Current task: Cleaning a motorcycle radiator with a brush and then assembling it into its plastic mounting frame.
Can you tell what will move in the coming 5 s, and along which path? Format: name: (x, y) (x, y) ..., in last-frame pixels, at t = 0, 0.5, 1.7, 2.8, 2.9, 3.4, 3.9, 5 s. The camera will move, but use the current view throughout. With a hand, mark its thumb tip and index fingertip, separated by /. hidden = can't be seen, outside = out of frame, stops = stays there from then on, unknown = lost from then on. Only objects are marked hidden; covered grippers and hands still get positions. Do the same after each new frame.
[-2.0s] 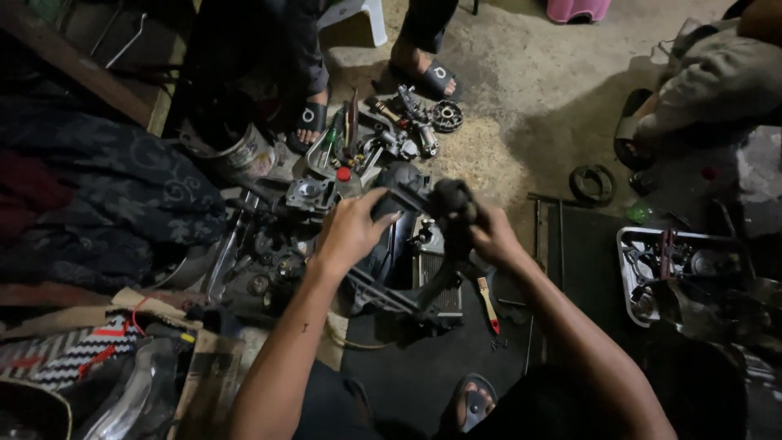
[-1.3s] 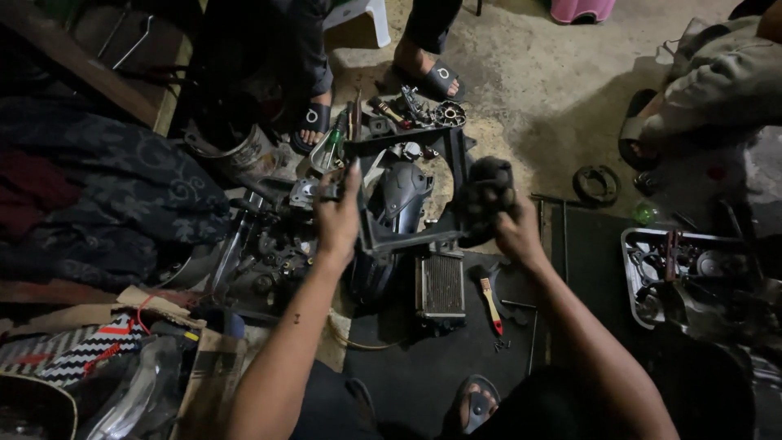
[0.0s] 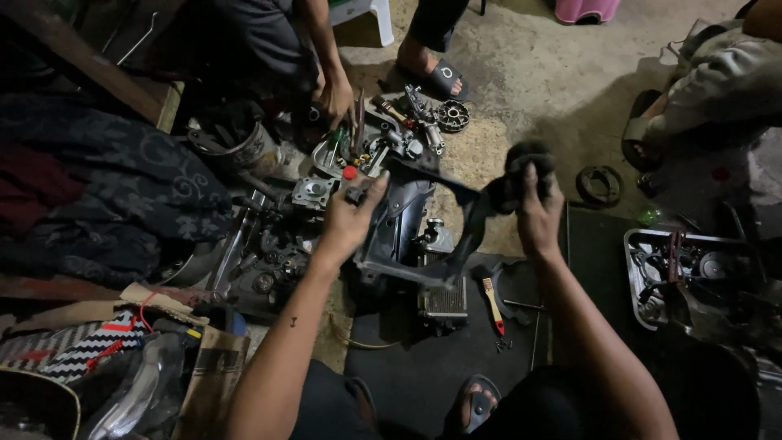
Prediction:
black plastic radiator mounting frame: (419, 224) (418, 262) (414, 200) (404, 193) (399, 197) (411, 198) (418, 195) (408, 185)
dark cleaning rag: (528, 171) (464, 199) (468, 192) (472, 197) (493, 189) (462, 192) (471, 195) (474, 189)
left hand: (388, 185)/(386, 199) (413, 217)/(403, 200) (409, 217)/(395, 192) (392, 203)/(375, 181) (379, 200)/(359, 181) (406, 217)/(389, 196) (409, 218)/(391, 197) (397, 208)/(375, 183)
right hand: (540, 163)/(522, 167) (455, 199)/(455, 204) (467, 201)/(464, 173) (470, 206)/(472, 180) (499, 198)/(505, 171) (464, 211)/(458, 172) (470, 205)/(463, 170) (480, 198)/(480, 162)

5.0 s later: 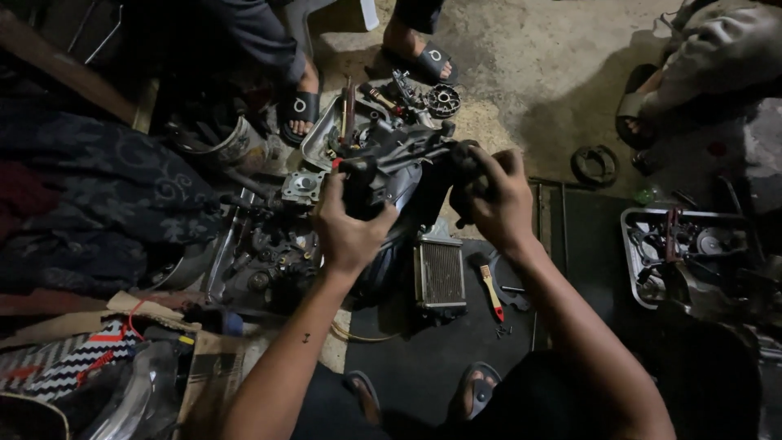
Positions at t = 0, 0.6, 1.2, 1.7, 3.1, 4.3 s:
black plastic radiator mounting frame: (397, 177) (408, 183) (406, 184) (404, 185) (394, 193) (404, 190)
dark cleaning rag: (467, 177) (457, 188) (448, 190) (448, 191) (459, 185) (449, 186)
left hand: (388, 202)/(363, 177) (404, 215)/(383, 173) (404, 210)/(384, 175) (400, 210)/(381, 177) (383, 203)/(369, 183) (398, 207)/(383, 185)
right hand: (473, 186)/(472, 149) (459, 186)/(451, 155) (450, 191)/(444, 162) (452, 193)/(442, 162) (460, 186)/(461, 158) (453, 197)/(447, 169)

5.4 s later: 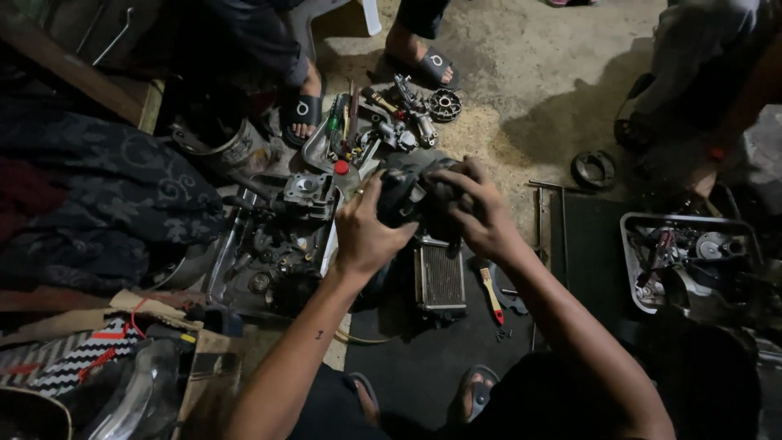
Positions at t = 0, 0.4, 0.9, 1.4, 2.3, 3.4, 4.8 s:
dark cleaning rag: (447, 196) (457, 196) (450, 207) (447, 210) (451, 208) (464, 201) (486, 181)
right hand: (453, 207)/(432, 175) (458, 204)/(446, 169) (458, 201)/(436, 175) (454, 214)/(438, 179) (452, 201)/(443, 173) (467, 200)/(451, 171) (490, 176)/(491, 160)

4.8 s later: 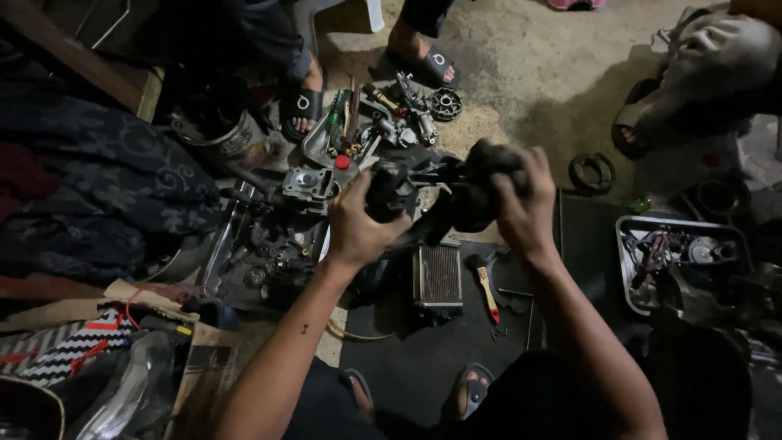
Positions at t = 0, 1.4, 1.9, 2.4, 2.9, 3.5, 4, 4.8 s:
black plastic radiator mounting frame: (413, 193) (409, 182) (406, 179) (403, 177) (402, 179) (405, 178) (402, 177) (395, 179)
dark cleaning rag: (491, 178) (430, 211) (423, 206) (422, 203) (422, 208) (424, 206) (421, 204) (414, 197)
left hand: (407, 212)/(391, 178) (400, 214)/(398, 173) (397, 218)/(396, 174) (404, 219)/(394, 175) (403, 224)/(395, 180) (403, 221)/(399, 181) (398, 225)/(396, 181) (385, 213)/(383, 185)
right hand: (495, 174)/(497, 157) (446, 215)/(421, 184) (438, 211)/(430, 188) (439, 214)/(424, 182) (433, 214)/(426, 184) (435, 214)/(430, 184) (432, 205)/(431, 192) (402, 189)/(407, 179)

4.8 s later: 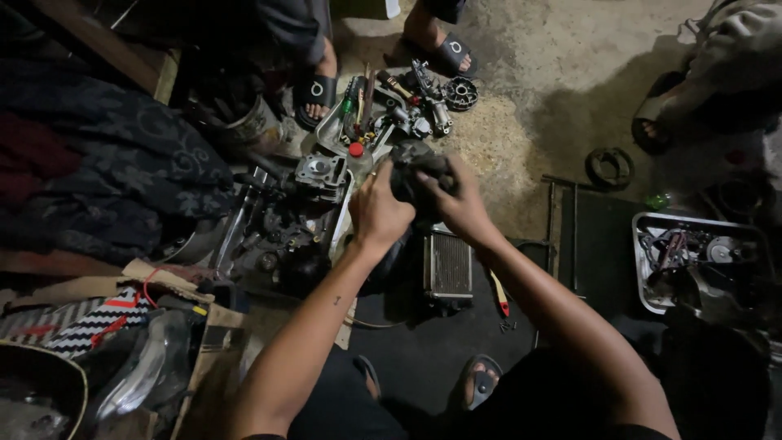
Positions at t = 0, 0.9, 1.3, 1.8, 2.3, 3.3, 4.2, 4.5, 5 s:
black plastic radiator mounting frame: (411, 165) (426, 163) (417, 176) (417, 179) (424, 168) (416, 171) (427, 172) stops
dark cleaning rag: (430, 183) (456, 169) (447, 182) (443, 183) (457, 188) (437, 187) (444, 190) (434, 190) (435, 192)
left hand: (399, 200)/(398, 171) (426, 197)/(427, 153) (420, 201)/(418, 163) (425, 208)/(422, 163) (430, 215)/(415, 158) (434, 213)/(428, 170) stops
right hand: (418, 175)/(423, 166) (457, 172)/(454, 156) (451, 185)/(440, 165) (449, 189)/(444, 174) (462, 197)/(455, 177) (442, 197)/(434, 160) (440, 188)/(441, 170) (446, 190)/(428, 172) (437, 184)/(433, 174)

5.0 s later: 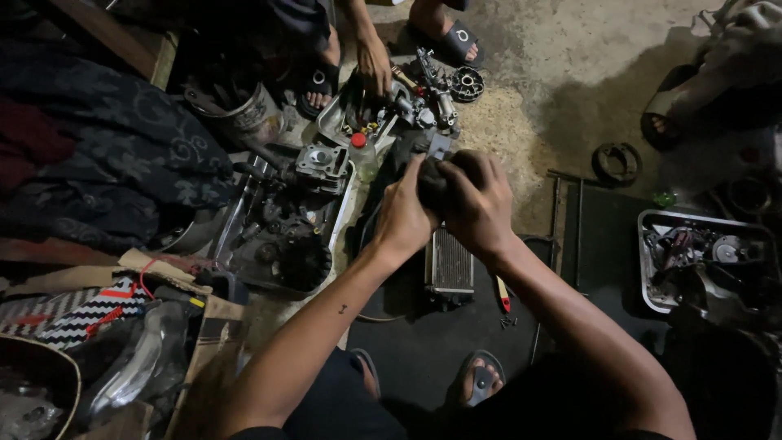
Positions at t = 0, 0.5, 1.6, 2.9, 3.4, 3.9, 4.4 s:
black plastic radiator mounting frame: (430, 161) (429, 157) (429, 134) (422, 138) (412, 143) (412, 140) (421, 145)
dark cleaning rag: (440, 186) (441, 181) (457, 189) (435, 199) (421, 202) (431, 196) (427, 207)
left hand: (438, 207)/(437, 158) (434, 194)/(431, 153) (377, 134)/(401, 135) (370, 139)/(372, 114) (362, 155)/(365, 127) (375, 159)/(375, 130) (371, 158)/(380, 130)
right hand: (441, 178)/(438, 167) (437, 176)/(436, 159) (451, 182)/(444, 167) (438, 217)/(428, 173) (432, 218)/(408, 185) (438, 207)/(424, 171) (426, 209)/(410, 200)

